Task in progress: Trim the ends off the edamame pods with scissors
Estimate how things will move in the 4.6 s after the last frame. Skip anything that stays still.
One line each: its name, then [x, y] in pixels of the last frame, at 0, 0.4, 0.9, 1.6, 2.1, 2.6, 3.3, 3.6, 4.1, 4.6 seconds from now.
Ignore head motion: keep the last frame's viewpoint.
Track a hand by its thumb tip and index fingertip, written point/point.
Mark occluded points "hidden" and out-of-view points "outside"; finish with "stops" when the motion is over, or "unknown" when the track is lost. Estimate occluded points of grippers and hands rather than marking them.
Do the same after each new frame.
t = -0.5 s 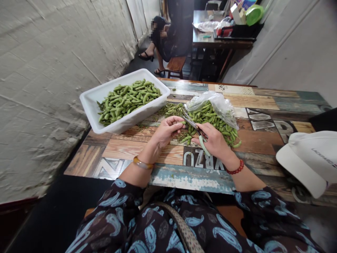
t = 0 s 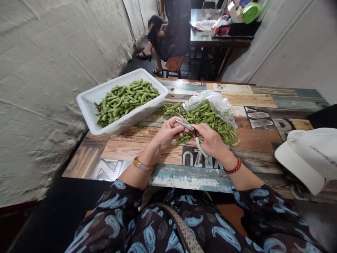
scissors with pale green handles: [194, 132] [194, 132] [194, 133] [201, 128] [200, 128] [198, 129] [195, 132] [194, 133] [199, 128] [195, 130]
green edamame pod: hidden hidden hidden [184, 135] [182, 126] [182, 127] [177, 127] [177, 126] [176, 122] [178, 121]
left hand: [187, 127]/[183, 125] [189, 129]/[184, 126] [190, 130]/[186, 129] [189, 139]/[187, 139] [185, 125]/[182, 128] [186, 127]/[183, 127] [189, 129]/[184, 128] [189, 130]/[184, 129] [185, 124]/[178, 124] [181, 121]/[175, 121]
right hand: [190, 142]/[189, 127] [189, 143]/[188, 126] [189, 143]/[188, 129] [194, 134]/[195, 122] [194, 134]/[195, 122] [193, 137]/[193, 124] [189, 144]/[189, 127] [189, 143]/[189, 129] [192, 136]/[194, 123] [189, 143]/[190, 126]

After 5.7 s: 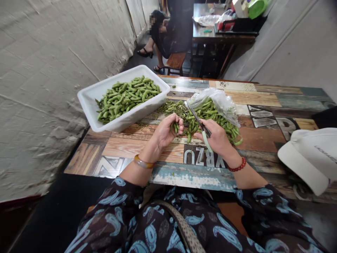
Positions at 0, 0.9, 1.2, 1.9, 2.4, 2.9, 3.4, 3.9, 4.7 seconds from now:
green edamame pod: hidden [187, 125] [186, 121] [183, 121] [181, 123] [180, 124] [180, 124] [180, 124] [182, 117]
left hand: [181, 115]/[177, 122] [190, 127]/[189, 128] [188, 123]/[184, 124] [187, 122]/[183, 122] [190, 123]/[187, 125] [192, 126]/[191, 125] [192, 127]/[193, 126] [191, 127]/[189, 127] [182, 118]/[177, 118]
right hand: [195, 135]/[196, 120] [196, 134]/[197, 119] [194, 137]/[196, 122] [194, 138]/[194, 123] [193, 139]/[193, 124] [192, 140]/[192, 124] [191, 141]/[192, 124] [191, 141]/[191, 126] [192, 139]/[194, 123]

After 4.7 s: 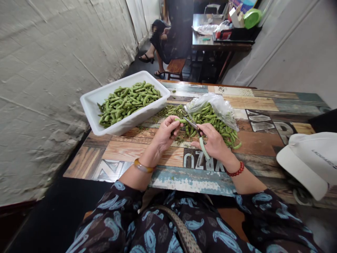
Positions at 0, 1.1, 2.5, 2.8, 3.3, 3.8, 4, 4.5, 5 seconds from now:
scissors with pale green handles: [199, 131] [199, 133] [208, 131] [207, 133] [201, 132] [200, 133] [200, 133] [200, 134] [204, 130]
left hand: [182, 122]/[178, 122] [186, 125]/[183, 124] [187, 126]/[184, 127] [197, 126]/[190, 124] [192, 126]/[189, 130] [195, 130]/[195, 131] [194, 130]/[194, 132] [195, 131]/[193, 133] [188, 122]/[183, 122]
right hand: [192, 143]/[194, 126] [191, 145]/[194, 128] [199, 134]/[200, 122] [197, 138]/[198, 122] [194, 144]/[195, 126] [194, 145]/[193, 126] [194, 147]/[193, 126] [193, 146]/[193, 129] [197, 137]/[198, 124]

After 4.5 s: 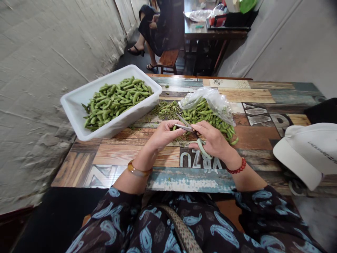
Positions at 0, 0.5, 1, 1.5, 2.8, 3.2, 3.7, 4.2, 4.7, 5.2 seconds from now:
scissors with pale green handles: [195, 133] [199, 128] [196, 131] [194, 130] [199, 130] [208, 125] [206, 126] [205, 126] [198, 131] [197, 131]
green edamame pod: hidden hidden hidden hidden hidden hidden [191, 130] [184, 123] stops
left hand: [189, 131]/[188, 133] [182, 122]/[177, 122] [182, 121]/[180, 122] [185, 125]/[182, 123] [183, 123]/[179, 123] [186, 124]/[181, 123] [190, 135]/[189, 135] [185, 124]/[182, 127] stops
right hand: [189, 146]/[188, 128] [192, 137]/[192, 122] [188, 142]/[189, 124] [189, 142]/[188, 124] [191, 137]/[192, 123] [198, 128]/[199, 116] [197, 129]/[198, 117] [196, 130]/[197, 118] [190, 141]/[191, 125] [191, 141]/[191, 126]

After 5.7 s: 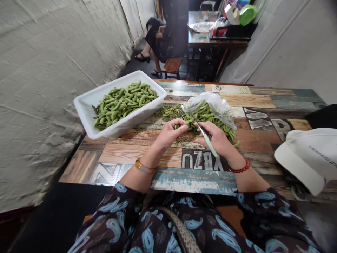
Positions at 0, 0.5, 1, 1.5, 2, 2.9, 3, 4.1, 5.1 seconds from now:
green edamame pod: hidden hidden hidden hidden hidden [188, 128] [189, 128] [179, 126] [179, 123]
left hand: [190, 126]/[186, 127] [192, 128]/[189, 130] [192, 128]/[186, 129] [185, 124]/[180, 123] [189, 127]/[183, 127] [188, 131]/[188, 130] [187, 132]/[187, 131] [191, 128]/[188, 129] [187, 123]/[184, 123]

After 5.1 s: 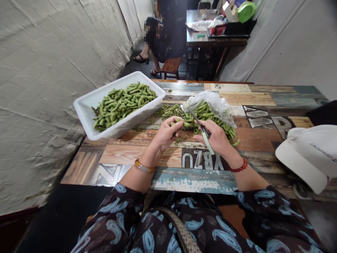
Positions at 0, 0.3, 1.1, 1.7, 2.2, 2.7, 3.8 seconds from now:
scissors with pale green handles: [202, 129] [200, 130] [198, 131] [203, 130] [206, 129] [221, 120] [233, 116]
green edamame pod: [178, 123] [184, 120] [182, 123] [180, 125] [160, 114] hidden hidden
left hand: [186, 123]/[183, 123] [183, 122]/[178, 121] [185, 124]/[181, 123] [180, 119]/[178, 123] [172, 109]/[169, 116] [144, 97]/[143, 89] [218, 192]/[226, 169]
right hand: [194, 137]/[195, 123] [192, 139]/[194, 124] [191, 143]/[193, 127] [195, 135]/[195, 123] [198, 132]/[199, 121] [210, 122]/[211, 112] [225, 115]/[221, 109]

